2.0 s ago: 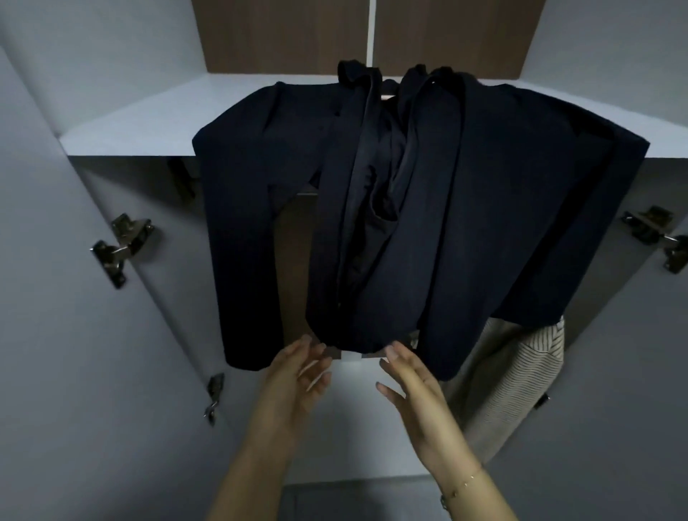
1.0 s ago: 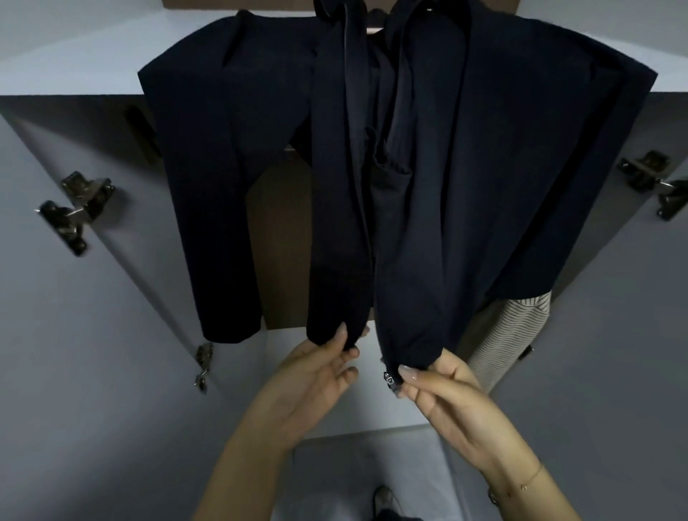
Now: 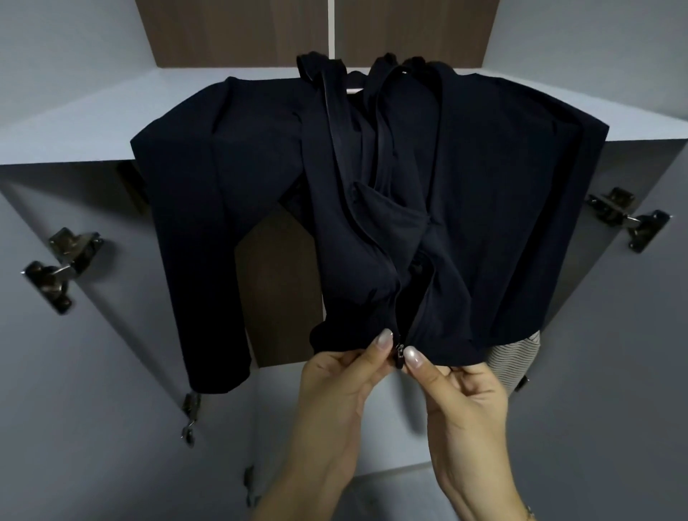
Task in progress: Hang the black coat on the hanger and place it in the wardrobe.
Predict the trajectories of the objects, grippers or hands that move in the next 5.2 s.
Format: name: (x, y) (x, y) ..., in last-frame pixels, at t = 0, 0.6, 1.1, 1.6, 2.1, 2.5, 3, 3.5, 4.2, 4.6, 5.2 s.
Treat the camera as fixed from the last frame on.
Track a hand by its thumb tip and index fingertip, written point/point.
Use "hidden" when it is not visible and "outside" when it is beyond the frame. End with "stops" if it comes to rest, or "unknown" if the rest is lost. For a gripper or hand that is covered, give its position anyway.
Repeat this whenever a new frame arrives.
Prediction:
black zip-up coat: (387, 204) (387, 201) (383, 204) (382, 201) (382, 203) (381, 202) (383, 210) (383, 216) (385, 224) (396, 226) (395, 222)
left hand: (391, 339)/(398, 344) (388, 332)/(395, 336) (403, 353)/(393, 373) (390, 353)/(383, 391) (388, 363)/(337, 393) (373, 357)/(367, 392) (365, 369)/(365, 402) (400, 318)/(376, 322) (358, 241)/(359, 212) (368, 227)/(349, 240) (419, 317)/(386, 325)
right hand: (410, 361)/(414, 340) (406, 348)/(410, 335) (414, 345)/(418, 330) (400, 363)/(391, 379) (402, 360)/(412, 369) (384, 370)/(392, 381) (417, 312)/(430, 311) (407, 295)/(413, 306) (393, 292)/(397, 316) (408, 294)/(414, 321) (413, 268)/(421, 291)

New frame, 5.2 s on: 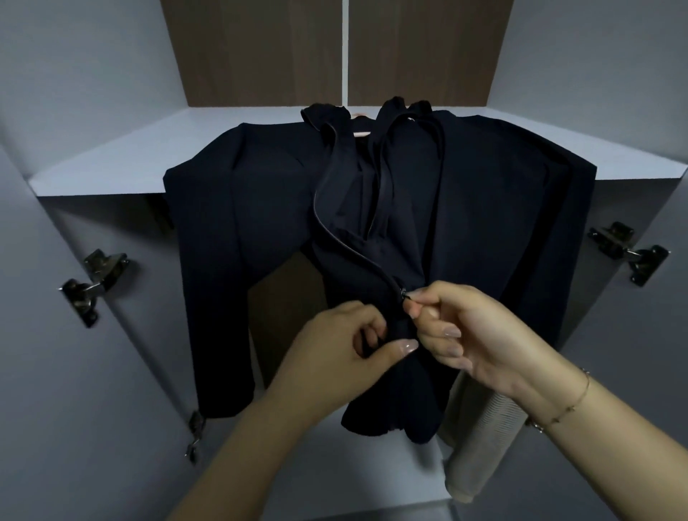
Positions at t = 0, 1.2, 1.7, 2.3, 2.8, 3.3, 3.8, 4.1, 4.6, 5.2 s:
black zip-up coat: (392, 252) (398, 283) (393, 256) (389, 241) (389, 227) (392, 264) (402, 356) (391, 426) (414, 476) (436, 446)
pink plastic hanger: (361, 134) hidden hidden hidden (359, 34) (412, 115) (453, 237) (442, 331) (469, 358) (435, 366)
left hand: (412, 342)/(381, 349) (383, 244)/(365, 226) (366, 235)/(354, 245) (371, 162)/(365, 169) (376, 161)/(365, 166) (343, 108)/(344, 134) (383, 248)/(389, 257) (374, 348)/(382, 347) (357, 351)/(362, 350) (405, 360)/(396, 381)
right hand: (407, 296)/(413, 317) (383, 157)/(382, 164) (388, 95)/(383, 95) (380, 49)/(376, 45) (398, 4)/(386, 21) (435, 134)/(428, 166) (532, 261)/(528, 245) (493, 345)/(487, 324) (513, 378)/(506, 387) (478, 370)/(478, 376)

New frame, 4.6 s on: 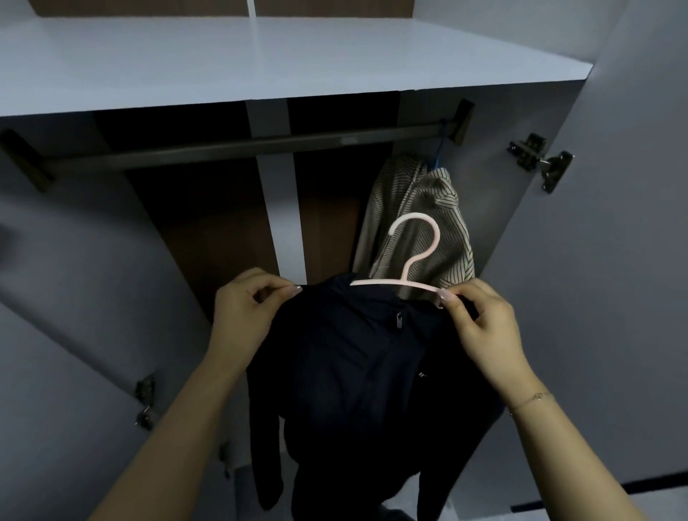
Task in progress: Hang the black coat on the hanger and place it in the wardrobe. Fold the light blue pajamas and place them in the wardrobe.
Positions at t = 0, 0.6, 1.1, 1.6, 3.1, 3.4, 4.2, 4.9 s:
black zip-up coat: (365, 392) (384, 364) (349, 359) (363, 365) (393, 256) (393, 256) (393, 256) hidden
pink plastic hanger: (404, 278) (374, 290) (369, 294) (365, 265) (412, 159) (412, 159) hidden hidden
left hand: (294, 288)/(298, 286) (346, 291)/(340, 312) (325, 262)/(324, 250) (332, 261)/(338, 270) (380, 255)/(374, 224) (405, 320)/(403, 276) outside unknown
right hand: (442, 289)/(438, 299) (411, 287)/(412, 294) (400, 309)/(401, 315) (400, 282)/(400, 292) (426, 266)/(430, 231) (465, 337)/(489, 298) unknown

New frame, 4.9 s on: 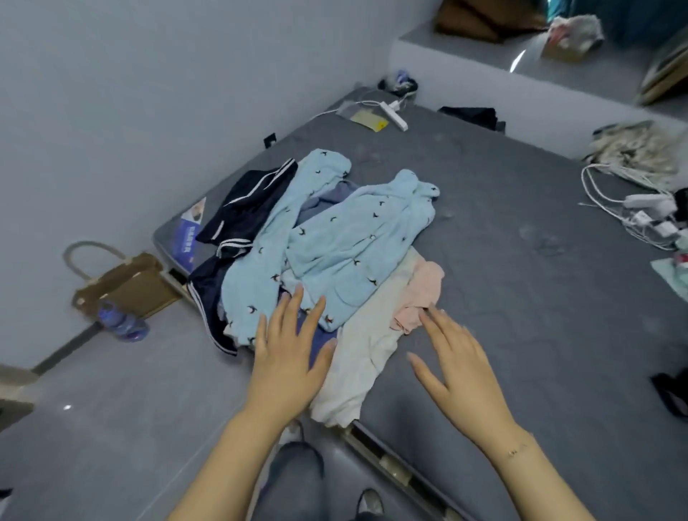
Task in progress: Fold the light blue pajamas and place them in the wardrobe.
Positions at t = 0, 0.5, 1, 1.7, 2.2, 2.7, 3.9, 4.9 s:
light blue pajama top: (355, 247) (355, 247) (361, 245) (367, 249) (446, 373) (450, 390) (434, 379) (475, 351)
left hand: (331, 335)/(320, 293) (354, 240)/(352, 226) (360, 243)/(365, 240) (370, 268)/(375, 271) (468, 357)/(471, 358) (477, 319)/(454, 338) (423, 325)/(420, 330) (469, 296)/(456, 301)
right hand: (411, 355)/(421, 310) (386, 248)/(399, 232) (380, 278)/(387, 271) (415, 263)/(417, 264) (492, 418)/(490, 414) (511, 366)/(515, 366) (490, 350)/(488, 345) (595, 358)/(579, 364)

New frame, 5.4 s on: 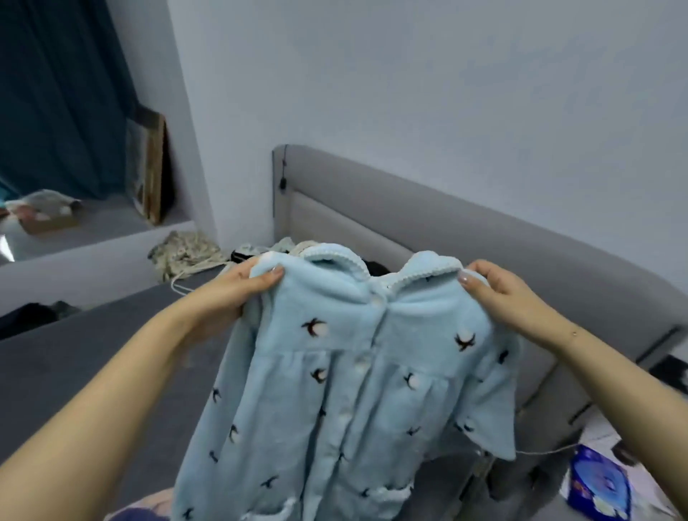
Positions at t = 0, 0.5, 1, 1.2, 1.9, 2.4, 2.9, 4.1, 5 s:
light blue pajama top: (355, 392) (473, 286) (511, 247) (510, 239) (443, 244) (314, 423) (302, 459) (317, 468) (325, 501)
left hand: (287, 271)/(298, 266) (382, 191)/(383, 193) (446, 148)/(443, 170) (441, 139)/(436, 153) (350, 189)/(360, 199) (215, 452)/(218, 452) outside/(182, 520) outside outside
right hand: (460, 271)/(465, 289) (598, 178)/(639, 199) (612, 169)/(626, 185) (605, 156)/(611, 169) (498, 245)/(497, 253) (311, 503)/(314, 520) outside outside outside

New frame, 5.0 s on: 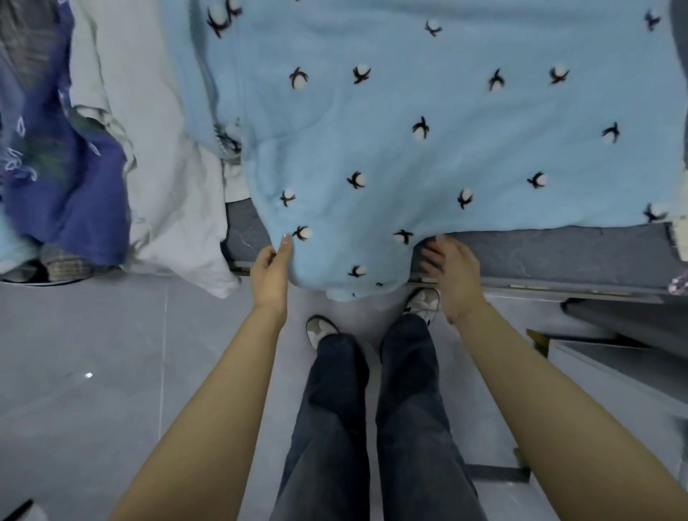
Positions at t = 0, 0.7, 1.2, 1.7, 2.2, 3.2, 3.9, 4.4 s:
light blue pajama top: (419, 129) (436, 99) (443, 108) (454, 101) (466, 36) (448, 40) (412, 39) (408, 1)
left hand: (287, 236)/(290, 253) (287, 224)/(286, 230) (284, 230)/(277, 237) (275, 233)/(267, 247) (268, 99)/(285, 93) (416, 122)/(402, 94) (284, 211)/(287, 204) (293, 13)/(288, 21)
right hand: (434, 235)/(431, 234) (577, 195)/(547, 199) (634, 229)/(617, 231) (666, 219)/(663, 215) outside/(658, 89) (563, 121)/(567, 82) (375, 202)/(370, 195) outside

